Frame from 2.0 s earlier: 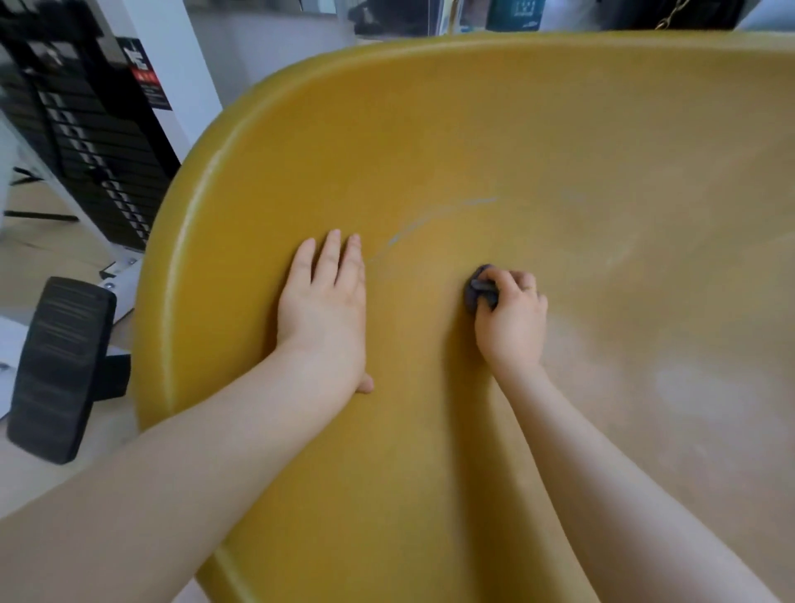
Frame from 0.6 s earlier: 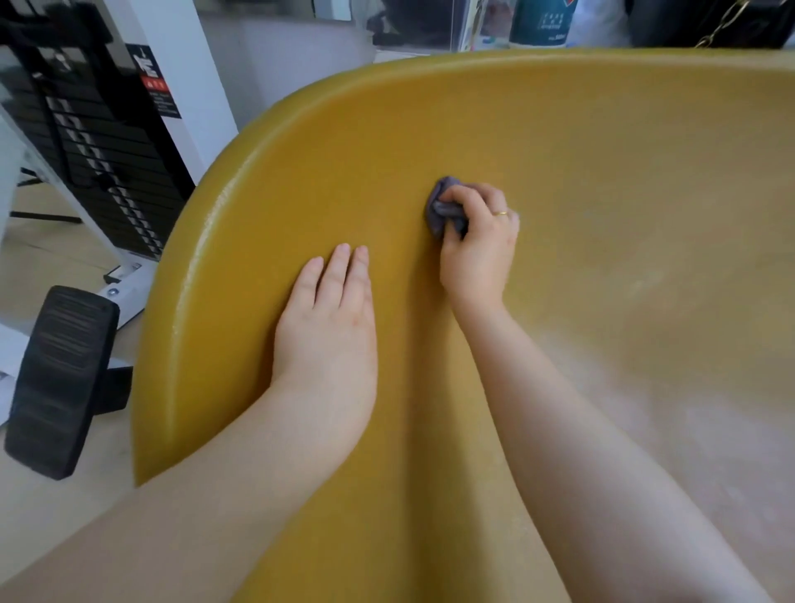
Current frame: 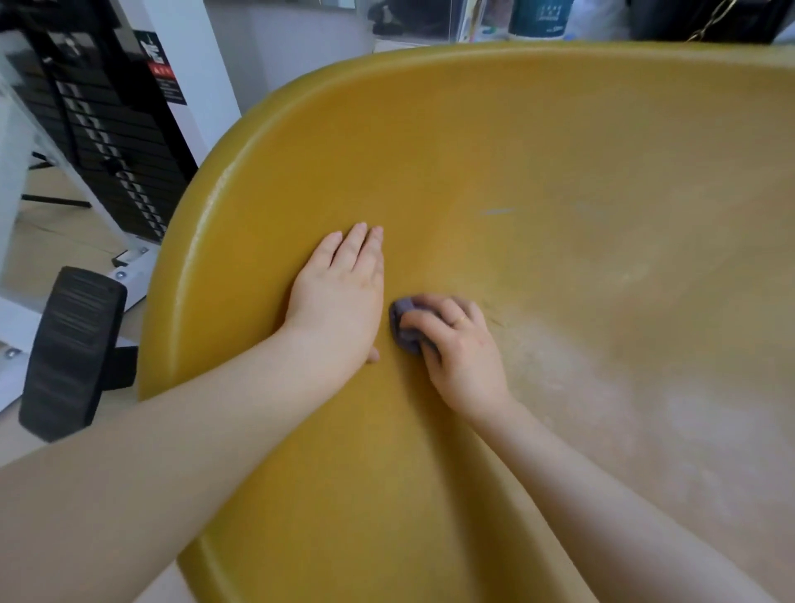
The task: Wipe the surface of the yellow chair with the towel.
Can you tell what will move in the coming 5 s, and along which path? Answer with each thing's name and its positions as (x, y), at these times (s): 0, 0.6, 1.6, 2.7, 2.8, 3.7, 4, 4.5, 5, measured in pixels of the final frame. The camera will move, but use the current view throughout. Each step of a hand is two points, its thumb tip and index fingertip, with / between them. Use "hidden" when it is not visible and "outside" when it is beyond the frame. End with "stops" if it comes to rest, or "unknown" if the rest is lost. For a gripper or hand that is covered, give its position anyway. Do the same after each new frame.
gray-purple towel: (407, 323) (418, 308) (447, 294) (490, 221) (505, 150) (540, 127) (511, 257) (546, 171) (521, 311)
left hand: (380, 341)/(379, 225) (377, 313)/(372, 213) (403, 279)/(402, 156) (435, 312)/(416, 184) (435, 313)/(416, 186) (448, 313)/(429, 189) (446, 318)/(431, 193) (464, 324)/(445, 197) (465, 323)/(451, 201)
right hand: (420, 328)/(402, 319) (433, 316)/(412, 303) (452, 308)/(442, 290) (492, 230)/(481, 221) (510, 164)/(497, 151) (549, 146)/(534, 130) (517, 270)/(501, 260) (560, 181)/(540, 171) (527, 322)/(512, 309)

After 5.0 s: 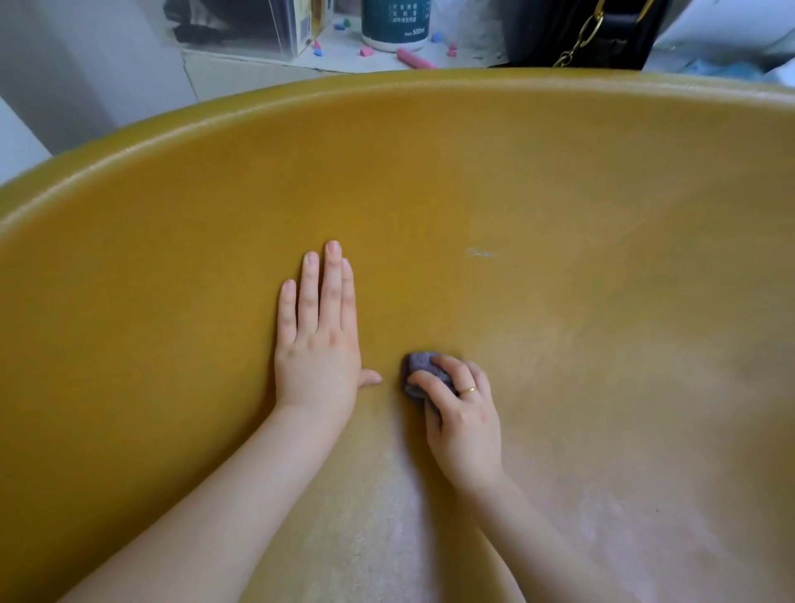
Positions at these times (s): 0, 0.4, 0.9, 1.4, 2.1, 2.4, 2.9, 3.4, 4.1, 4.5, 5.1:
gray-purple towel: (424, 373) (455, 173) (441, 339) (469, 115) (542, 93) (502, 264) (514, 189) (754, 162) (603, 209) (612, 234) (547, 263)
left hand: (367, 392)/(323, 262) (372, 396)/(327, 260) (368, 316)/(332, 172) (376, 319)/(342, 181) (408, 319)/(378, 180) (422, 323)/(383, 183) (426, 321)/(411, 183) (446, 299)/(479, 176) (453, 306)/(471, 171) (457, 325)/(466, 196) (340, 482)/(332, 318)
right hand: (432, 385)/(413, 374) (473, 194)/(449, 177) (449, 353)/(428, 339) (487, 120)/(461, 122) (560, 109)/(538, 96) (507, 276)/(490, 266) (526, 201)/(505, 187) (742, 185)/(738, 149) (602, 230)/(607, 194) (607, 251)/(601, 223) (552, 278)/(535, 256)

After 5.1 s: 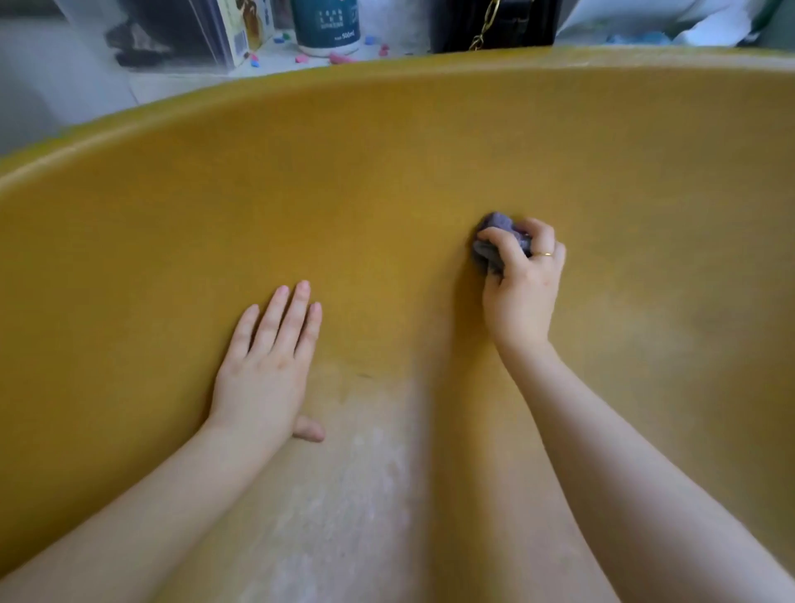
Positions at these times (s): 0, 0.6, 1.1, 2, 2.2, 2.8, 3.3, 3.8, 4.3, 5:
gray-purple towel: (497, 241) (340, 414) (366, 353) (294, 423) (262, 494) (331, 409) (332, 417) outside (377, 355) (368, 293)
left hand: (310, 473)/(294, 314) (300, 462)/(281, 323) (305, 456)/(275, 320) (238, 480)/(232, 358) (238, 481)/(231, 360) (245, 502)/(245, 377) (232, 579)/(212, 440) outside/(144, 508) outside/(226, 503) (234, 586)/(85, 475)
right hand: (503, 255)/(485, 235) (348, 420)/(326, 407) (379, 355)/(360, 340) (274, 433)/(289, 406) (252, 512)/(257, 485) (330, 418)/(329, 403) (331, 428)/(326, 405) outside (382, 370)/(371, 340) (382, 302)/(380, 276)

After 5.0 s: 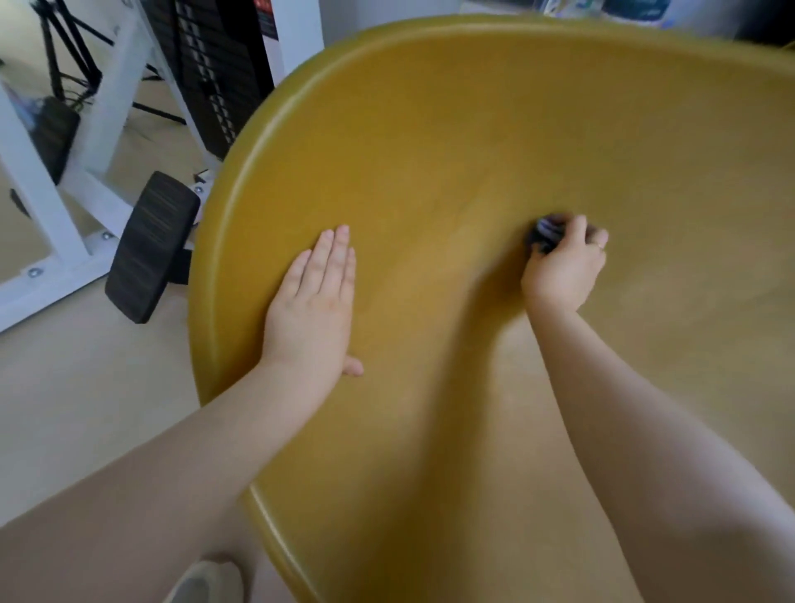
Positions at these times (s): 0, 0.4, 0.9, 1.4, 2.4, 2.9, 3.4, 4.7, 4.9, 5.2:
gray-purple towel: (545, 234) (361, 324) (447, 305) (424, 450) (535, 291) (428, 330) (459, 347) (645, 411) (723, 368) (569, 451)
left hand: (372, 359)/(346, 232) (348, 352)/(338, 237) (345, 473)/(340, 336) (390, 503)/(398, 377) (428, 402)/(389, 272) (430, 400)/(392, 272) (430, 400)/(394, 274) (529, 522)/(516, 392) stops
right hand: (553, 246)/(563, 225) (358, 342)/(347, 307) (453, 321)/(443, 298) (426, 469)/(406, 447) (553, 300)/(533, 278) (430, 343)/(414, 328) (467, 363)/(448, 344) (648, 435)/(632, 409) (737, 387)/(714, 359) (584, 479)/(550, 450)

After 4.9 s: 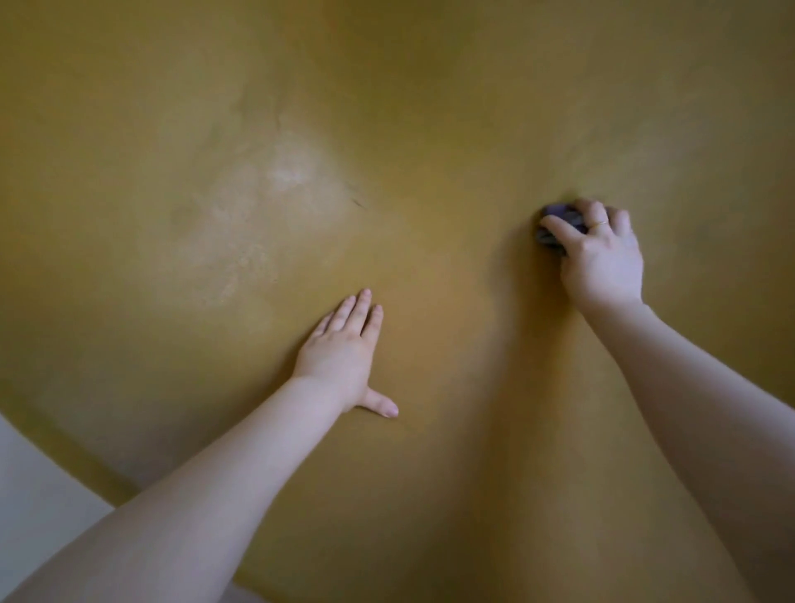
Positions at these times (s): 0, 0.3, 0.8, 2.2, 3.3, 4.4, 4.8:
gray-purple towel: (559, 225) (433, 333) (549, 307) (390, 145) (577, 220) (723, 331) (761, 341)
left hand: (402, 404)/(380, 292) (403, 405)/(381, 293) (400, 404)/(376, 297) (370, 214)/(384, 97) (441, 295)/(486, 223) (582, 441)/(598, 353) (574, 447)/(600, 356)
right hand: (570, 239)/(552, 219) (445, 353)/(420, 338) (570, 317)/(565, 288) (392, 152)/(390, 138) (578, 232)/(568, 235) (745, 376)/(716, 364) (784, 364)/(754, 352)

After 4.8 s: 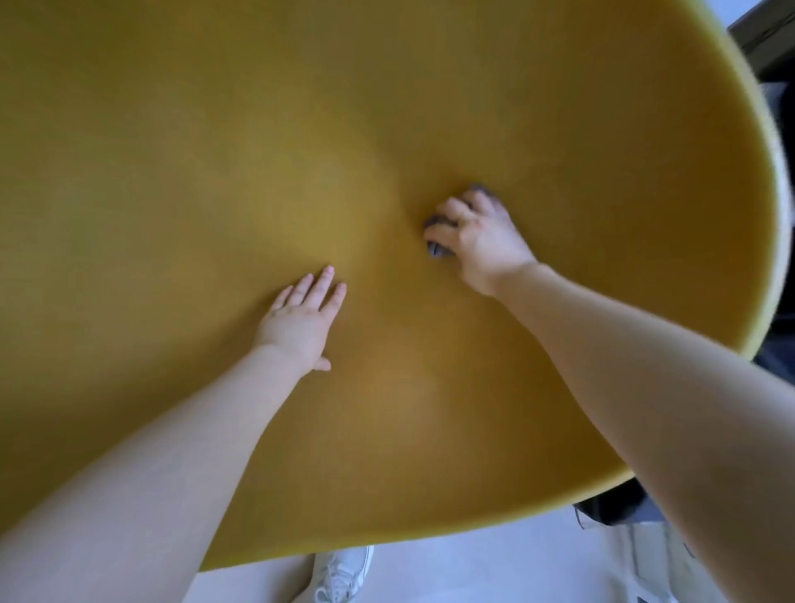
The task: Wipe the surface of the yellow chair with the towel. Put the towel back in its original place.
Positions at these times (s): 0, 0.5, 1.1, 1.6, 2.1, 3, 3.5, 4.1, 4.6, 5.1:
gray-purple towel: (442, 233) (443, 498) (550, 229) (388, 396) (254, 510) hidden hidden hidden hidden hidden
left hand: (332, 355)/(341, 273) (360, 383)/(359, 315) (358, 405)/(373, 354) (298, 435)/(295, 374) (162, 471)/(201, 428) unknown
right hand: (455, 248)/(440, 242) (451, 490)/(417, 480) (558, 238)/(539, 222) (403, 417)/(388, 375) (269, 507)/(240, 478) unknown

